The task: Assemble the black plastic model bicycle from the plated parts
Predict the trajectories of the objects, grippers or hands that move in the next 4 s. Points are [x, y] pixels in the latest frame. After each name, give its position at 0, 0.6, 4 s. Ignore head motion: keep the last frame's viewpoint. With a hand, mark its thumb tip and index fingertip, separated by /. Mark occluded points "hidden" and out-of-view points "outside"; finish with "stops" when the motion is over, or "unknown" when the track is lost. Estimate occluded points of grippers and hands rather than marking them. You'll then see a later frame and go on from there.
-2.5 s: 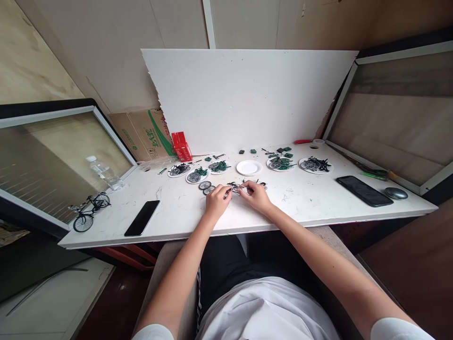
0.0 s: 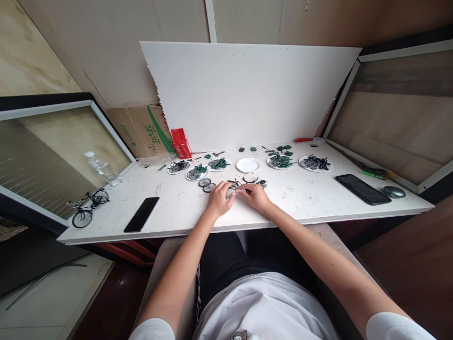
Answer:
left hand: [233, 192]/[235, 185] [234, 190]/[234, 188] [229, 187]/[227, 194]
right hand: [236, 190]/[235, 192] [234, 195]/[234, 197] [261, 163]/[258, 156]

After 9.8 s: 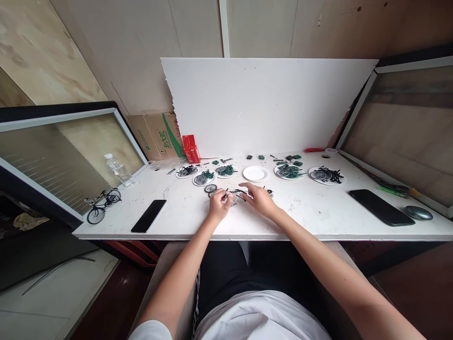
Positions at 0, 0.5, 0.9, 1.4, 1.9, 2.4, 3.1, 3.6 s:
left hand: [232, 194]/[231, 201] [236, 199]/[228, 207] [238, 200]/[233, 204] [239, 202]/[237, 202] [238, 201]/[236, 199] [237, 202]/[234, 194] [241, 202]/[234, 194] [238, 197]/[233, 193]
right hand: [241, 195]/[240, 187] [243, 197]/[240, 196] [242, 196]/[241, 196] stops

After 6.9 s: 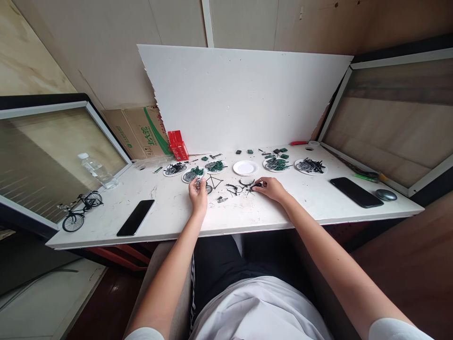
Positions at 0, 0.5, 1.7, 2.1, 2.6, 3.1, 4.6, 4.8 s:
thin black bicycle fork piece: [232, 191] [232, 191] [232, 191] [232, 191] [232, 191] [232, 191] [234, 178] [239, 181]
left hand: [203, 178]/[198, 178] [203, 178]/[199, 178] [203, 181]/[197, 182] [203, 180]/[199, 182] [203, 179]/[208, 183] stops
right hand: [252, 188]/[255, 185] [256, 185]/[256, 186] [257, 185]/[257, 186] [257, 183]/[257, 186] [258, 183]/[257, 185] [258, 184]/[256, 185] [234, 180]/[234, 179] [238, 181]/[239, 180]

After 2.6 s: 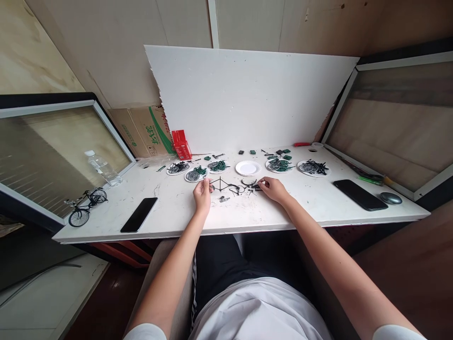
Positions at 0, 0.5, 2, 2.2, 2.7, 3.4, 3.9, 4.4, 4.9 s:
black model bicycle frame: [219, 184] [219, 178] [218, 178] [219, 178] [219, 177] [217, 176] [227, 178] stops
thin black bicycle fork piece: [234, 191] [234, 191] [237, 178] [241, 180] [244, 180] [240, 180] [235, 185] stops
left hand: [206, 177]/[210, 182] [208, 178]/[211, 181] [211, 178]/[212, 182] [211, 178]/[212, 182] [212, 178]/[213, 182] [218, 177]/[214, 175] [225, 174]/[219, 171] [226, 178]/[222, 175] [229, 181]/[224, 177]
right hand: [260, 183]/[259, 185] [260, 184]/[259, 185] [236, 180]/[236, 179] [241, 181]/[241, 180] [238, 179]/[241, 181] [232, 181]/[233, 181] [231, 180]/[231, 181] unknown

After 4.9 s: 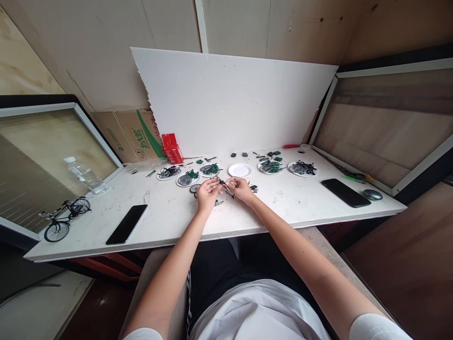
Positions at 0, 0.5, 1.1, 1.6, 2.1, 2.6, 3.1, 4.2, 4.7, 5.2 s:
right hand: [225, 183]/[227, 185] [222, 186]/[224, 189] [222, 187]/[224, 189] [224, 188]/[224, 188] [226, 189]/[225, 189] [224, 189]/[223, 189] [229, 193]/[227, 193] [230, 199]/[231, 200] [234, 190]/[235, 192] [240, 181]/[240, 186]

